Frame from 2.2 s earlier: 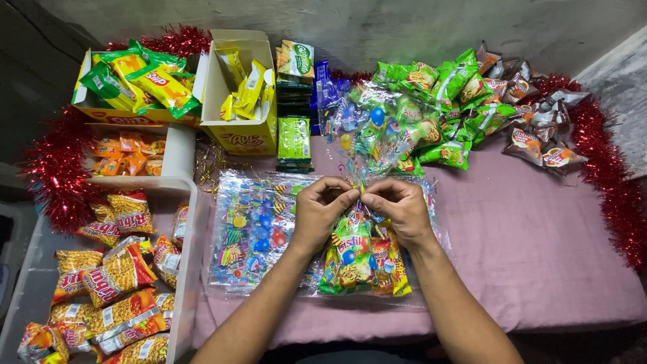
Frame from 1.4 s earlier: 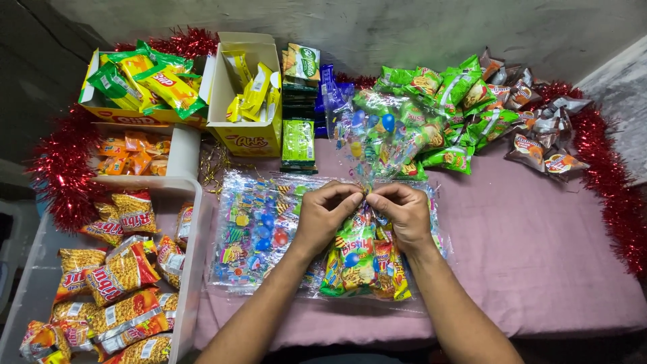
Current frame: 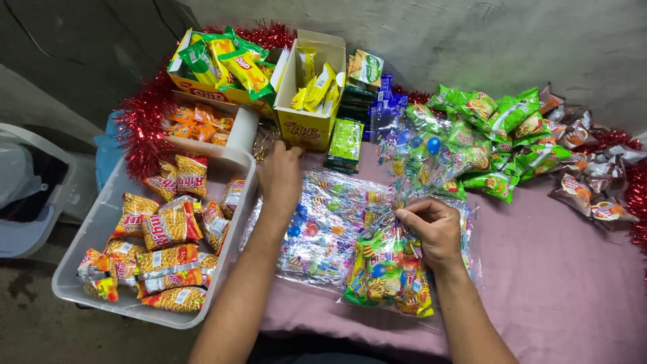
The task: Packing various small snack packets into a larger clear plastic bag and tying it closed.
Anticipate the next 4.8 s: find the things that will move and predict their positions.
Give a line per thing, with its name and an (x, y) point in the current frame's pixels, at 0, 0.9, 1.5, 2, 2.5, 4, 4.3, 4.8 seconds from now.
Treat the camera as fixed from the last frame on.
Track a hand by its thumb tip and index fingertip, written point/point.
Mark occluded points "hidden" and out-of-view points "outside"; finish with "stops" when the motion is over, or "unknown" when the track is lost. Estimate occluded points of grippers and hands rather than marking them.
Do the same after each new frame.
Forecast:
gold twist tie: hidden hidden hidden (288, 164) (352, 184) (405, 193) (404, 197) (404, 200)
left hand: (290, 167)/(300, 157) (288, 152)/(295, 146) (307, 163)/(309, 163) (302, 136)/(305, 131) (369, 167)/(372, 164) (395, 189)/(398, 187) (398, 191)/(401, 190) (402, 204)/(401, 194)
right hand: (396, 212)/(404, 211) (397, 212)/(404, 211) (397, 212)/(405, 213) (398, 213)/(406, 212) (399, 217)/(410, 216) (409, 203)/(420, 204) (407, 203)/(417, 203) (403, 201)/(413, 201)

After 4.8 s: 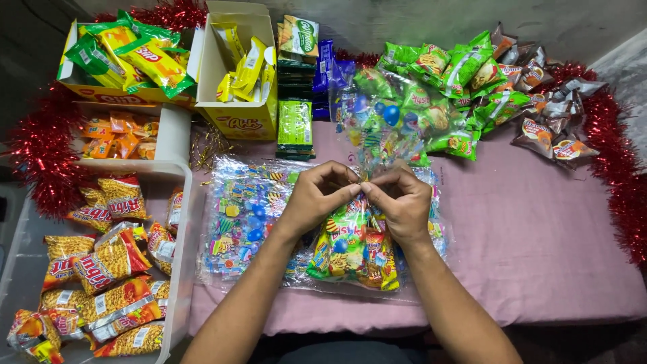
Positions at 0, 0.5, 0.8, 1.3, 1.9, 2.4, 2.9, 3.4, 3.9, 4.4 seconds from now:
left hand: (360, 189)/(358, 177) (357, 189)/(359, 180) (358, 184)/(367, 178) (354, 183)/(365, 171) (349, 180)/(364, 173) (350, 181)/(361, 173) (357, 178)/(355, 171) stops
right hand: (362, 184)/(372, 182) (364, 180)/(392, 163) (365, 180)/(393, 165) (367, 181)/(386, 165) (372, 183)/(383, 162) (366, 182)/(372, 173) (361, 181)/(364, 174) (363, 180)/(364, 174) (366, 173)/(367, 160) (365, 173)/(362, 172)

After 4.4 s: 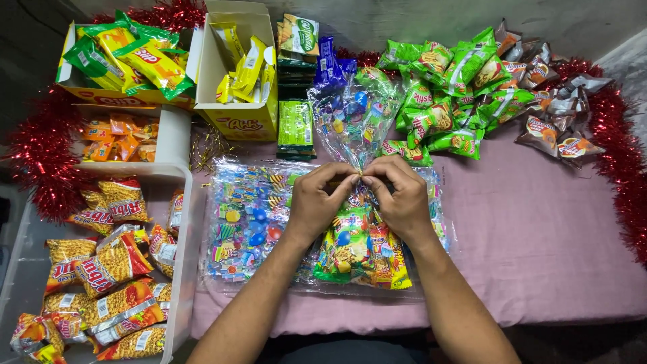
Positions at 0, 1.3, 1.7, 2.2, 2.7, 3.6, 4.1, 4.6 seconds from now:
left hand: (355, 178)/(359, 173) (346, 174)/(347, 174) (346, 174)/(349, 173) (347, 169)/(348, 169) (349, 167)/(350, 159) (372, 201)/(354, 152) (361, 189)/(352, 166) (350, 187)/(354, 165)

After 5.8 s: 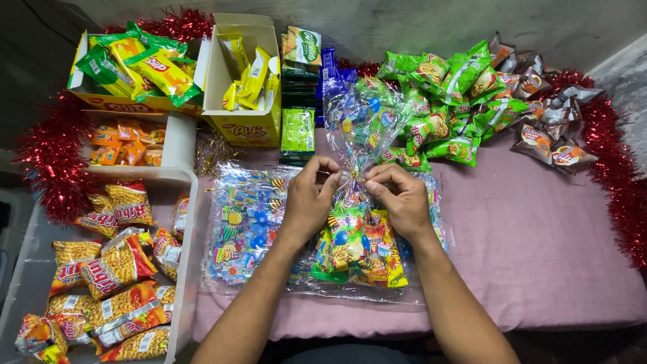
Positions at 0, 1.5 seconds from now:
clear balloon-print bag filled with snacks: (357, 231) (363, 204)
gold twist tie: (355, 175) (359, 152)
left hand: (335, 175)/(337, 170) (369, 215)/(351, 177)
right hand: (368, 181)/(368, 184) (383, 206)/(381, 185)

